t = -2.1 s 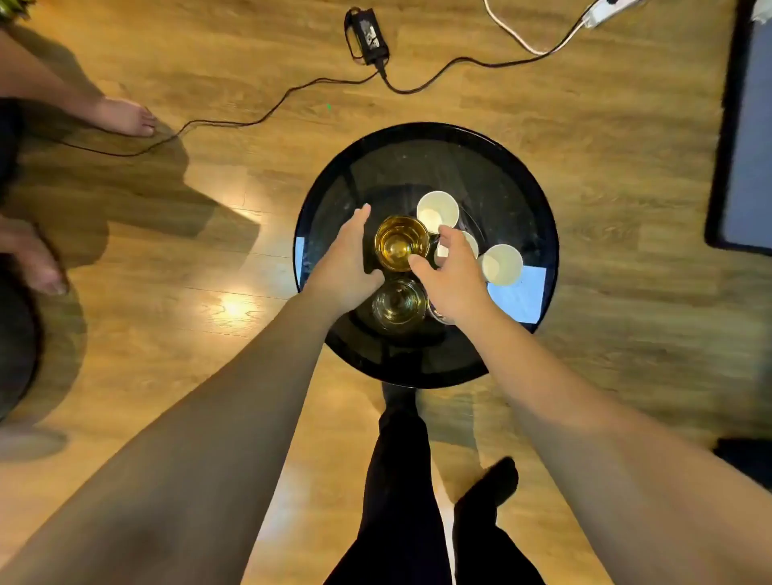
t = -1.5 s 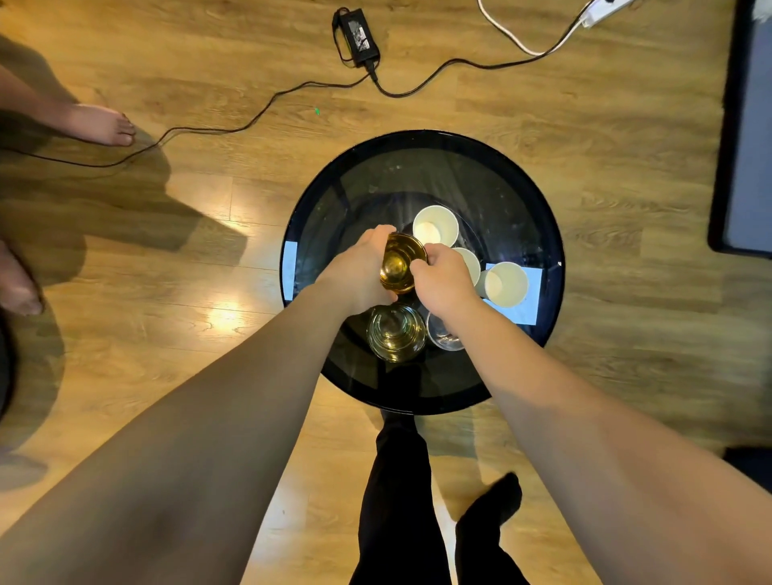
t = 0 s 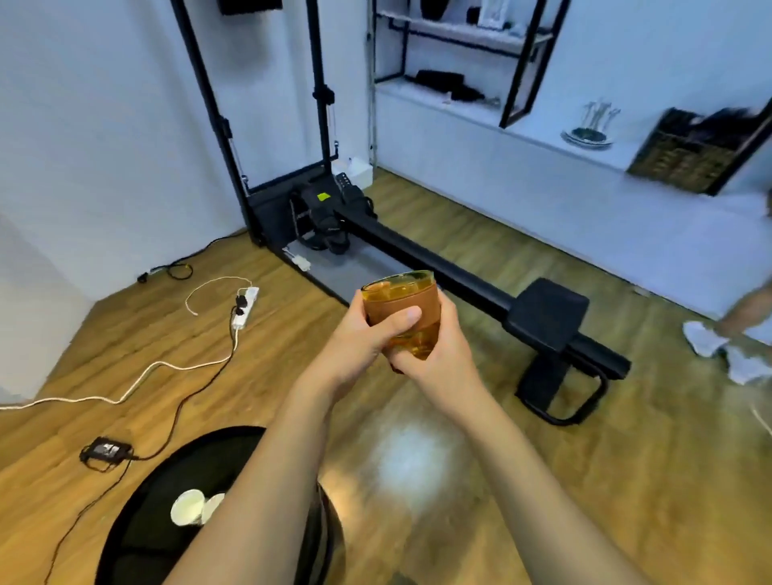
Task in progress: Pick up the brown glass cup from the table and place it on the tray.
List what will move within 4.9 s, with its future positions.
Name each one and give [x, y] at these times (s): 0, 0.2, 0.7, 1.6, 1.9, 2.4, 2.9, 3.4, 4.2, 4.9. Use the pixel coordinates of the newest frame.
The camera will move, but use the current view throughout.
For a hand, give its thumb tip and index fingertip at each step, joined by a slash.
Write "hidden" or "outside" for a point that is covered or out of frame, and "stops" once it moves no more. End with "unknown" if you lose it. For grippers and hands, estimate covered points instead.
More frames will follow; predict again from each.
brown glass cup with sleeve: [402, 314] [589, 323] outside outside outside outside [703, 61] [647, 67] [604, 96] [597, 110]
left hand: [435, 313]/[413, 290] [631, 318]/[591, 290] outside outside outside outside [700, 57]/[676, 61] [641, 79]/[643, 59] [605, 106]/[607, 91] [597, 119]/[596, 116]
right hand: [399, 347]/[441, 280] [575, 354]/[626, 296] outside outside outside outside [693, 73]/[705, 67] [638, 79]/[649, 64] [598, 103]/[604, 99] [594, 112]/[597, 111]

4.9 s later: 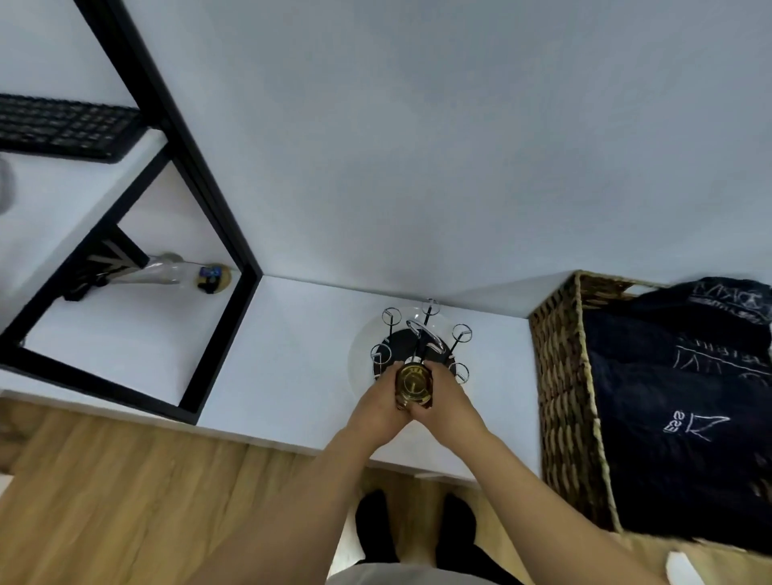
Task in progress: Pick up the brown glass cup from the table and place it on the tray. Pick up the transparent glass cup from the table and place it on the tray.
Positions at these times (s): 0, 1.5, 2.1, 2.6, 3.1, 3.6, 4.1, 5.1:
left hand: [424, 408]/[415, 372] outside unknown
right hand: [407, 405]/[414, 373] outside unknown

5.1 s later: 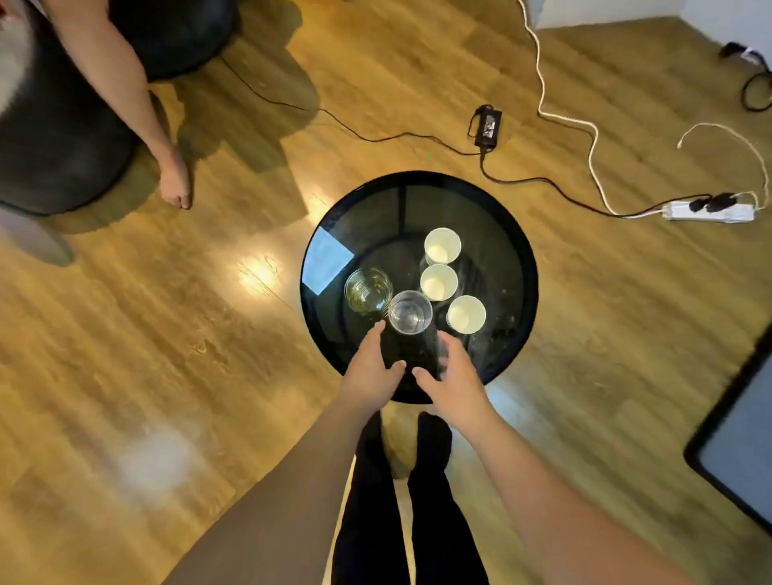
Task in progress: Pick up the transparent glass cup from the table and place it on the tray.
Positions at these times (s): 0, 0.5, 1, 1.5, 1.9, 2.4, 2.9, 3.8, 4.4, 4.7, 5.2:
transparent glass cup: [410, 314] [410, 314] [417, 323] [540, 241] outside hidden hidden hidden hidden hidden hidden
left hand: [401, 363]/[379, 320] [410, 351]/[391, 307] [434, 350]/[408, 309] [579, 277]/[536, 184] unknown
right hand: [414, 369]/[438, 331] [409, 340]/[434, 300] [400, 336]/[432, 310] [615, 241]/[635, 181] unknown

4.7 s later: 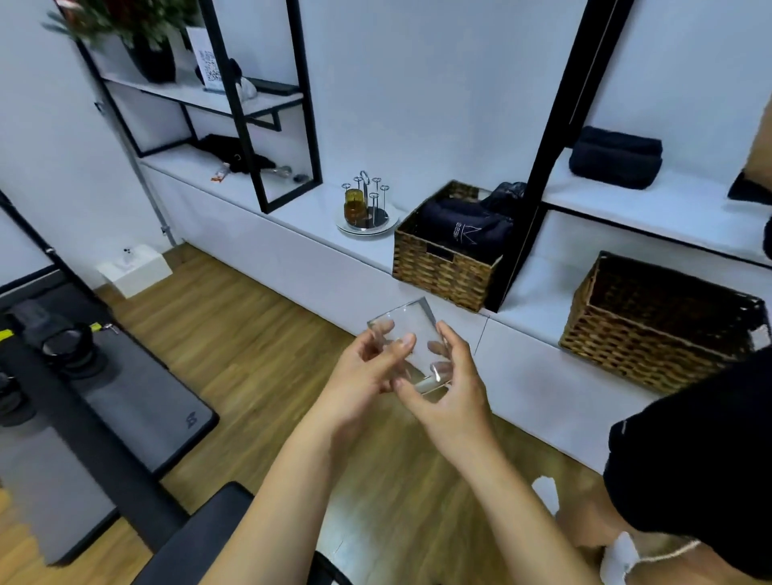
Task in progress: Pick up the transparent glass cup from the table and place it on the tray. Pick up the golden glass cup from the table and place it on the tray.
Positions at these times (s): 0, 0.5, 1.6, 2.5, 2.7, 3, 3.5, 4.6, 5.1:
transparent glass cup: [414, 346] [376, 241] [366, 159] [375, 188] [375, 192] [373, 197] [371, 185] [356, 165] hidden
left hand: [414, 341]/[400, 326] [367, 226]/[355, 243] [366, 176]/[363, 153] [362, 198]/[370, 185] [365, 199]/[370, 189] [367, 200]/[369, 196] [365, 178]/[363, 173] [387, 199]/[400, 180] [445, 326]/[482, 315]
right hand: [397, 384]/[440, 320] [363, 260]/[392, 224] [360, 172]/[374, 148] [370, 195]/[383, 183] [369, 199]/[382, 189] [368, 202]/[381, 194] [369, 187]/[380, 180] [393, 210]/[419, 200] [440, 334]/[480, 343]

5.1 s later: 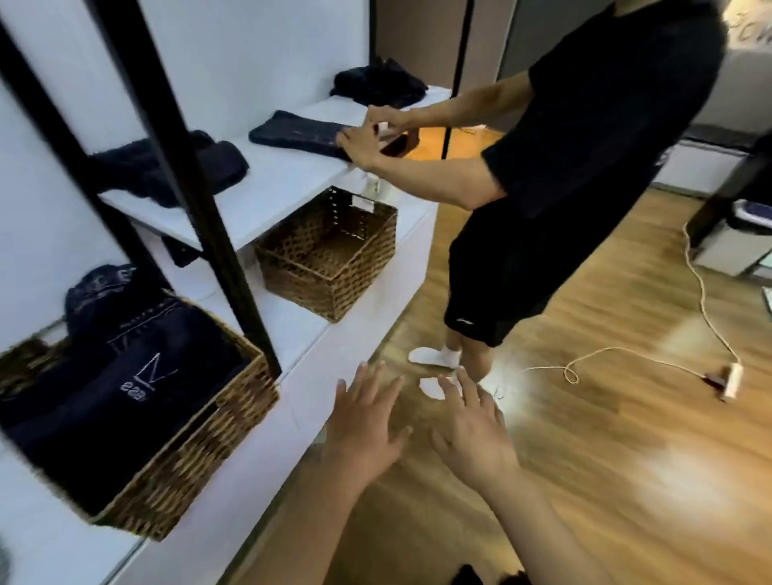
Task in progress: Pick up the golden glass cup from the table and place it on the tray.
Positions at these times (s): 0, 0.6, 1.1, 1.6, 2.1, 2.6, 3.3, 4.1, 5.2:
left hand: [419, 418]/[407, 369] [703, 389]/[711, 353] outside outside outside unknown
right hand: [435, 424]/[451, 377] [736, 404]/outside outside outside outside unknown

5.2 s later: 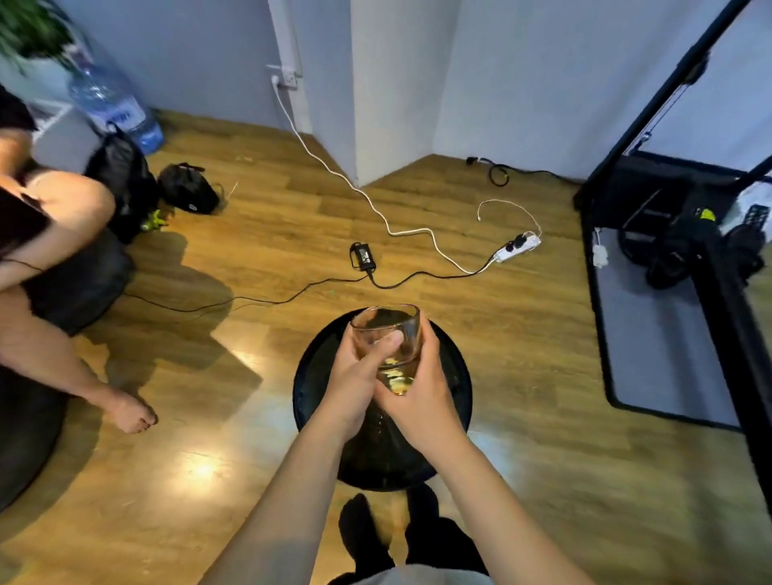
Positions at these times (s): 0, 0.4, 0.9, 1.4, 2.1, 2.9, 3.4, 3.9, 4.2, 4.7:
golden glass cup: [388, 346] [484, 376] outside hidden hidden hidden hidden outside outside outside
left hand: [408, 345]/[388, 316] [524, 395]/[486, 336] outside unknown
right hand: [365, 378]/[425, 313] [459, 414]/[535, 349] outside unknown

